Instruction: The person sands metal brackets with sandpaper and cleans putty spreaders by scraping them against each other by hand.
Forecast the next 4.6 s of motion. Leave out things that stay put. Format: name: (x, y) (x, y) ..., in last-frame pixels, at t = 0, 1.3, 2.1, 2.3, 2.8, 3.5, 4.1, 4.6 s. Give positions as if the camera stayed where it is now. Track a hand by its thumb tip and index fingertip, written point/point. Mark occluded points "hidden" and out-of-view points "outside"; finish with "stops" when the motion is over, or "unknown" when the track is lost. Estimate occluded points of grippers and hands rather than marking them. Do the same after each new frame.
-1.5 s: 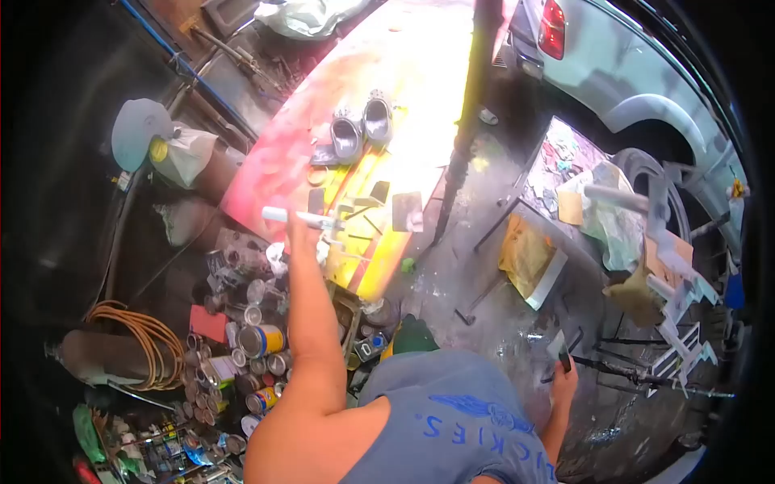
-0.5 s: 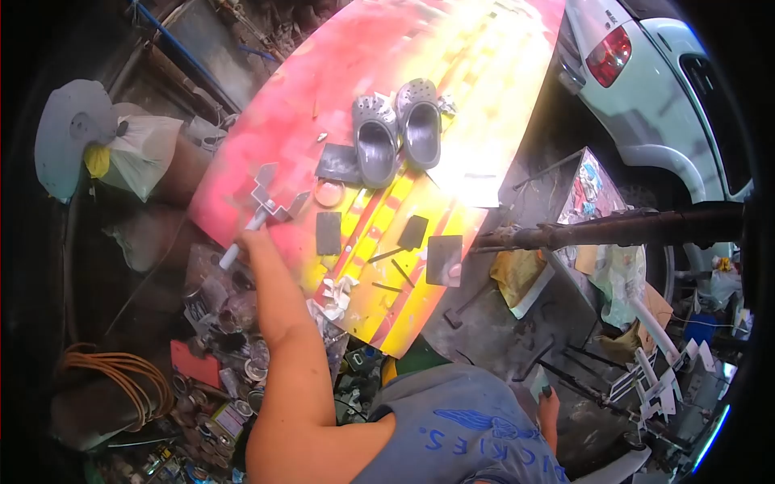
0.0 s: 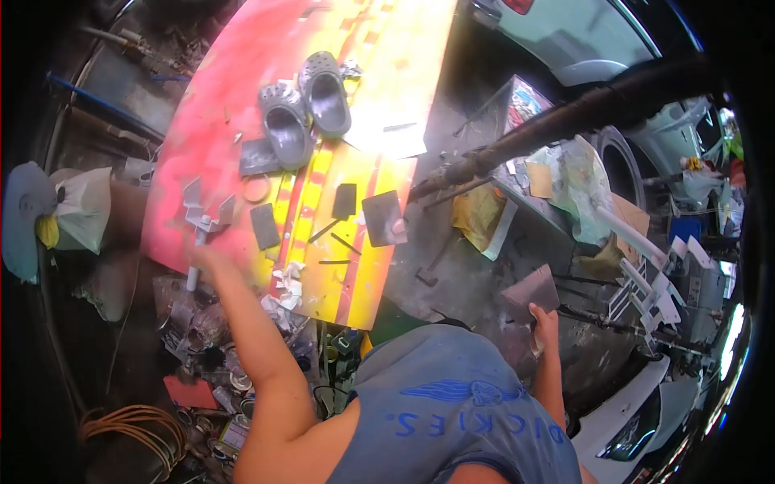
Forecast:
metal spreader with pink putty: (385, 219) (387, 215) (379, 211) (403, 217) (580, 308) (603, 329) (579, 327) (575, 349)
plain flat metal spreader: (530, 293) (539, 324) (540, 327) (543, 324) (607, 355) (587, 359) (585, 353) (604, 356)
left hand: (195, 238)/(193, 238) (388, 214)/(359, 222) (376, 206)/(354, 207) (404, 214)/(395, 210) (586, 309)/(585, 298) (606, 337)/(603, 321) (582, 326)/(579, 311) (582, 348)/(579, 331)
right hand: (532, 304)/(530, 297) (541, 334)/(541, 322) (542, 337)/(541, 329) (544, 336)/(544, 324) (589, 372)/(611, 362) (574, 377)/(581, 366) (566, 368)/(582, 361) (615, 353)/(614, 340)

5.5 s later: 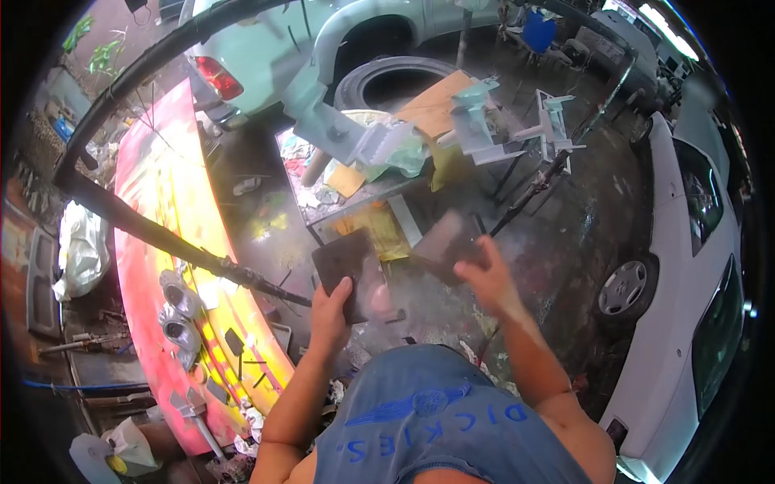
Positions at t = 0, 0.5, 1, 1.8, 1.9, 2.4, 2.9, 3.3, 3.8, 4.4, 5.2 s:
metal spreader with pink putty: (352, 275) (349, 277) (355, 276) (297, 331) (285, 341) (257, 327) stops
plain flat metal spreader: (448, 247) (438, 281) (448, 257) (451, 263) (442, 269) (360, 293) (373, 279) (418, 239) (413, 184) (441, 257) (418, 201)
grey U-shaped metal bracket with holes and tube stem: (327, 126) (327, 126) (327, 126) (327, 126) (327, 126) (327, 126) (327, 126) (327, 126) (330, 113) (307, 143) (327, 144)
left hand: (350, 280)/(353, 265) (339, 283)/(329, 266) (355, 293)/(333, 272) (290, 341)/(287, 334) (282, 353)/(280, 347) (255, 336)/(254, 338) (321, 355)/(326, 358) (318, 214)/(314, 165) (359, 171)/(380, 144) (349, 179)/(359, 154) (350, 232)/(360, 179)
right hand: (457, 267)/(461, 251) (446, 301)/(427, 285) (458, 290)/(439, 280) (464, 274)/(455, 247) (456, 278)/(447, 250) (371, 304)/(366, 274) (380, 291)/(380, 261) (413, 259)/(420, 226) (402, 210)/(422, 180) (487, 262)/(441, 234) (392, 293)/(374, 236)

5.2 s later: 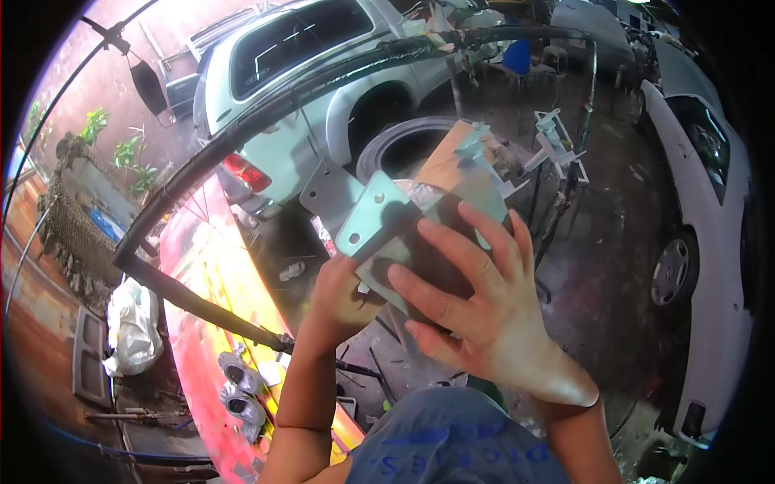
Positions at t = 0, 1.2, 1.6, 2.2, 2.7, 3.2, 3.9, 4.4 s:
plain flat metal spreader: (430, 248) (433, 223) (444, 214) (450, 228) (429, 221) (448, 229) (434, 238) (451, 231)
right hand: (428, 324)/(402, 279) (430, 297)/(411, 246) (442, 296)/(426, 244) (442, 309)/(428, 260) (422, 302)/(404, 261) (439, 312)/(427, 264) (430, 315)/(416, 272) (444, 310)/(433, 261)

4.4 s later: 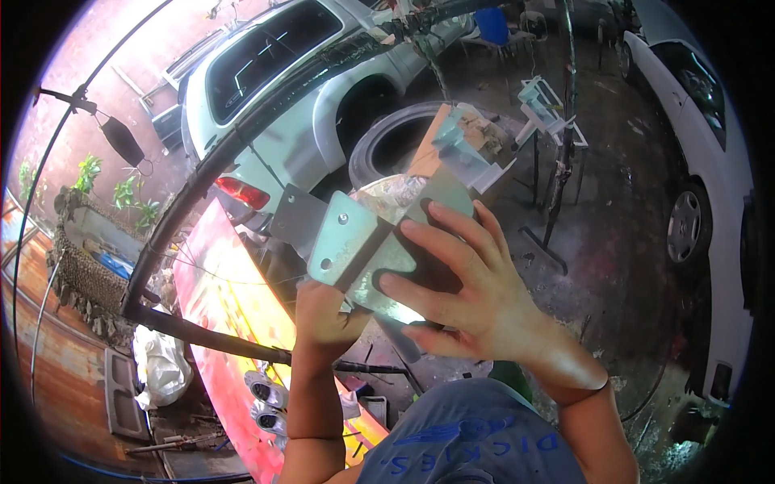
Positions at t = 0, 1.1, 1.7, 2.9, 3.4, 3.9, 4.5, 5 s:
plain flat metal spreader: (412, 248) (433, 257) (483, 293) (447, 305) (503, 318) (462, 244) (536, 270) (527, 274)
grey U-shaped metal bracket with holes and tube stem: (332, 240) (331, 246) (364, 221) (339, 256) (360, 222) (361, 228) (363, 229) (351, 225)
left hand: (371, 292)/(370, 261) (370, 293)/(364, 266) (408, 257)/(379, 230) (398, 270)/(383, 236) (401, 263)/(369, 236) (410, 266)/(390, 235) (401, 274)/(377, 245) (383, 256)/(375, 230)
right hand: (418, 330)/(390, 286) (433, 330)/(411, 293) (480, 385)/(497, 281) (494, 330)/(447, 311) (526, 337)/(553, 317) (458, 281)/(464, 241) (533, 304)/(536, 260) (532, 289)/(529, 271)

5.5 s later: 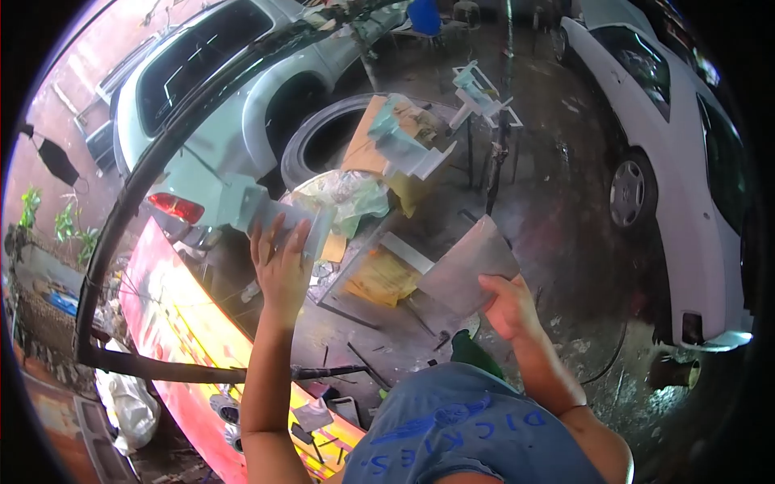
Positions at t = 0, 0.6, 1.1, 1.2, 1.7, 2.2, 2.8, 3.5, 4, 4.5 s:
metal spreader with pink putty: (314, 415) (314, 415) (313, 415) (313, 414) (315, 396) (312, 349) (298, 351) (313, 370) (329, 384) (307, 370)
plain flat metal spreader: (470, 267) (402, 319) (357, 363) (361, 359) (352, 346) (343, 367) (351, 364) (377, 359) (353, 350) (328, 344)
left hand: (301, 248)/(305, 221) (351, 391)/(337, 387) (307, 419)/(313, 435) (308, 418)/(313, 435) (298, 406)/(304, 390) (311, 354)/(314, 342) (307, 360)/(304, 350) (299, 375)/(298, 360) (325, 382)/(327, 363) (305, 375)/(304, 365)
right hand: (484, 278)/(477, 251) (413, 325)/(405, 300) (367, 367)/(360, 357) (370, 361)/(362, 351) (362, 355)/(349, 338) (364, 377)/(324, 371) (366, 369)/(342, 369) (400, 359)/(373, 353) (351, 350)/(354, 340) (364, 356)/(348, 331)

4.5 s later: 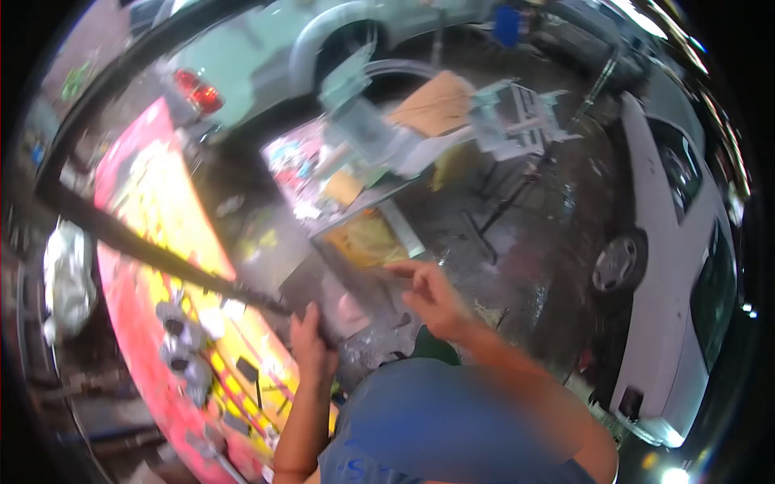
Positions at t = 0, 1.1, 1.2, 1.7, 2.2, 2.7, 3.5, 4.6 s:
metal spreader with pink putty: (325, 300) (259, 323) (261, 331) (269, 362) (260, 369) (262, 368) (276, 368) (276, 368)
plain flat metal spreader: (369, 276) (365, 321) (380, 297) (394, 299) (387, 303) (395, 296) (521, 256) (551, 249)
grey U-shaped metal bracket with holes and tube stem: (361, 127) (361, 127) (361, 127) (361, 127) (361, 127) (361, 127) (361, 127) (365, 158)
left hand: (311, 306)/(309, 295) (271, 324)/(254, 309) (267, 338)/(257, 324) (274, 376)/(269, 368) (265, 376)/(260, 368) (275, 379)/(270, 384) (382, 201)/(342, 183) (387, 149)/(380, 153)
right hand: (403, 302)/(400, 268) (384, 340)/(359, 334) (404, 318)/(375, 305) (411, 316)/(391, 289) (401, 317)/(379, 293) (406, 314)/(394, 284) (544, 258)/(517, 244) (571, 251)/(541, 234)

